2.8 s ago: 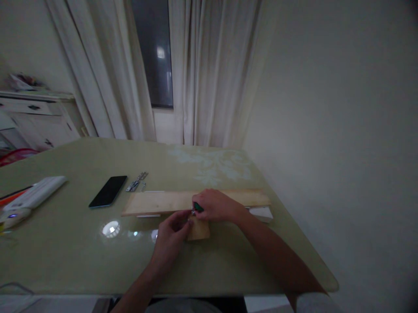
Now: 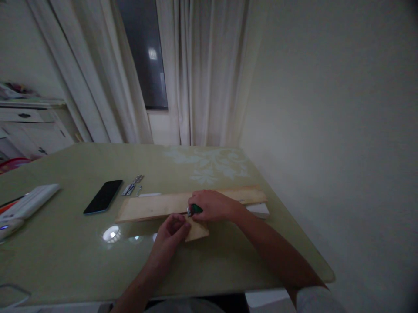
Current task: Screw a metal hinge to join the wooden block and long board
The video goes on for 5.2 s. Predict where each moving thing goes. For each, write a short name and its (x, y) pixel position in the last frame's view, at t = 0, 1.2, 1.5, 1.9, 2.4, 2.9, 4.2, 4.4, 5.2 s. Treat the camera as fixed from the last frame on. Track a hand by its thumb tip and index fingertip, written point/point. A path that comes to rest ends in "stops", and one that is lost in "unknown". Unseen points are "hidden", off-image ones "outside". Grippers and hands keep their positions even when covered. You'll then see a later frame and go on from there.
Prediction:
green-handled screwdriver: (197, 209) (210, 189) (216, 181) (204, 189) (204, 190) (203, 190) (204, 193) (203, 194) (195, 191)
left hand: (191, 222)/(184, 223) (193, 223)/(183, 227) (193, 223)/(183, 225) (193, 222)/(183, 225) (193, 222)/(183, 224) (194, 222)/(183, 225) (194, 222)/(193, 213) stops
right hand: (195, 217)/(193, 213) (191, 215)/(193, 215) (197, 180)/(203, 186) (198, 173)/(201, 181) (198, 173)/(200, 181) (197, 174)/(199, 183) (197, 179)/(200, 185) (192, 188)/(198, 183) (194, 188)/(186, 174)

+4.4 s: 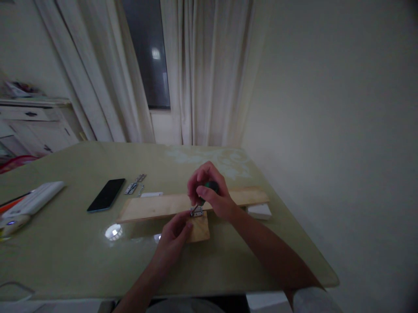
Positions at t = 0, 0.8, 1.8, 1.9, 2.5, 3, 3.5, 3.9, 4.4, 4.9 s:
green-handled screwdriver: (205, 194) (197, 191) (198, 186) (199, 187) (201, 189) (199, 189) (210, 182) (223, 168) (210, 206) (224, 187)
left hand: (195, 223)/(194, 213) (195, 222)/(194, 213) (195, 214)/(195, 215) (195, 214)/(195, 216) (194, 214)/(194, 216) (195, 214)/(193, 216) (193, 214)/(192, 215) (157, 180)/(157, 181) (151, 178)/(150, 180) (197, 230)/(192, 234)
right hand: (195, 188)/(200, 183) (197, 188)/(188, 174) (191, 185)/(189, 170) (187, 187)/(190, 172) (192, 182)/(194, 171) (194, 185)/(189, 172) (211, 174)/(205, 156) (224, 175)/(211, 168) (205, 212)/(203, 207) (223, 164)/(224, 177)

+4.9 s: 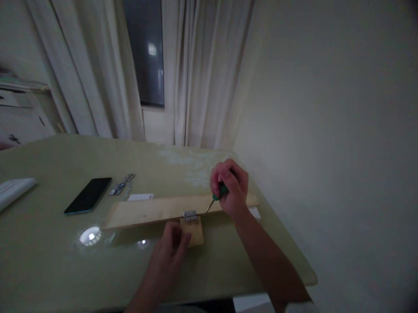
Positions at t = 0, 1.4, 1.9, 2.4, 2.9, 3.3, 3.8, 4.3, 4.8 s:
green-handled screwdriver: (221, 191) (204, 192) (200, 191) (205, 195) (202, 195) (203, 195) (206, 191) (203, 194) (210, 182)
left hand: (189, 233)/(183, 237) (190, 230)/(187, 218) (191, 229)/(187, 219) (190, 229)/(189, 221) (190, 229)/(191, 219) (189, 230)/(189, 218) (188, 225)/(190, 215) (183, 228)/(185, 218) (183, 227)/(186, 218)
right hand: (222, 169)/(221, 181) (198, 168)/(200, 184) (195, 180)/(196, 180) (195, 186)/(206, 187) (196, 188)/(196, 187) (199, 189)/(196, 186) (200, 184)/(202, 182) (194, 189)/(197, 185) (203, 179)/(210, 170)

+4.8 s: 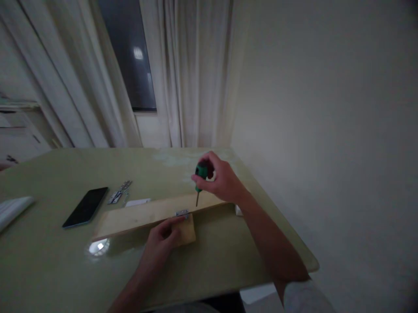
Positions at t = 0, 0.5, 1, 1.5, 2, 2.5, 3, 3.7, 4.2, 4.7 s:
green-handled screwdriver: (199, 181) (211, 184) (223, 195) (245, 197) (240, 185) (190, 190) (189, 190) (189, 191) (190, 191) (193, 192)
left hand: (181, 227)/(184, 218) (182, 225)/(187, 217) (180, 223)/(186, 216) (183, 227)/(188, 220) (185, 223)/(188, 219) (185, 219)/(189, 217) stops
right hand: (192, 178)/(198, 168) (211, 203)/(204, 185) (219, 214)/(217, 195) (250, 218)/(236, 194) (232, 199)/(230, 185) (179, 166)/(192, 179) (174, 168)/(186, 181) (171, 171)/(184, 184) (183, 175)/(186, 177) (181, 176)/(193, 180)

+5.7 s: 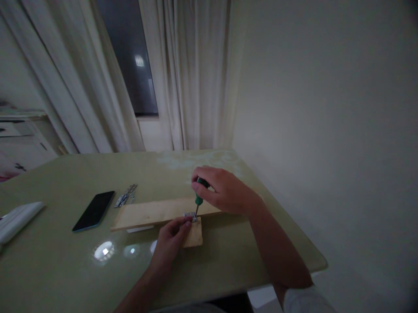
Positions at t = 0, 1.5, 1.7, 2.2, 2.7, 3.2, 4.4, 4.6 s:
right hand: (190, 185)/(196, 187) (187, 191)/(194, 189) (193, 182)/(201, 183) (190, 196)/(190, 187) (187, 193)/(198, 185) (195, 180)/(204, 181) (187, 188)/(198, 185) (195, 187)/(193, 185)

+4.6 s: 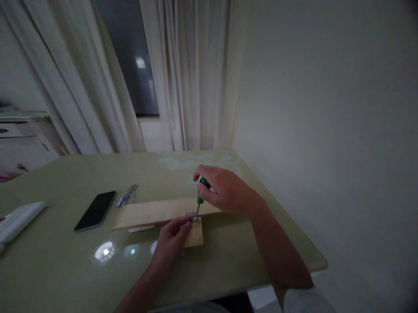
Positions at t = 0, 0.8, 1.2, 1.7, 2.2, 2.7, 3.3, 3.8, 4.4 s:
green-handled screwdriver: (201, 195) (197, 188) (201, 196) (194, 209) (193, 209) (193, 207) (191, 209) (197, 202) (196, 208)
small wooden block: (193, 233) (193, 232) (193, 232) (194, 233) (193, 234) (193, 234) (193, 234) (194, 233) (183, 244)
left hand: (193, 221)/(193, 219) (193, 221)/(193, 219) (193, 220)/(194, 218) (193, 221)/(193, 218) (192, 221)/(192, 218) (192, 221)/(192, 218) (191, 221)/(191, 219) (192, 223)/(192, 221) (177, 233)/(177, 229)
right hand: (196, 186)/(194, 184) (191, 187)/(188, 172) (196, 210)/(194, 201) (194, 216)/(196, 212) (194, 216)/(195, 214) (193, 217)/(195, 215) (192, 215)/(192, 212) (198, 207)/(196, 205) (192, 218)/(194, 213)

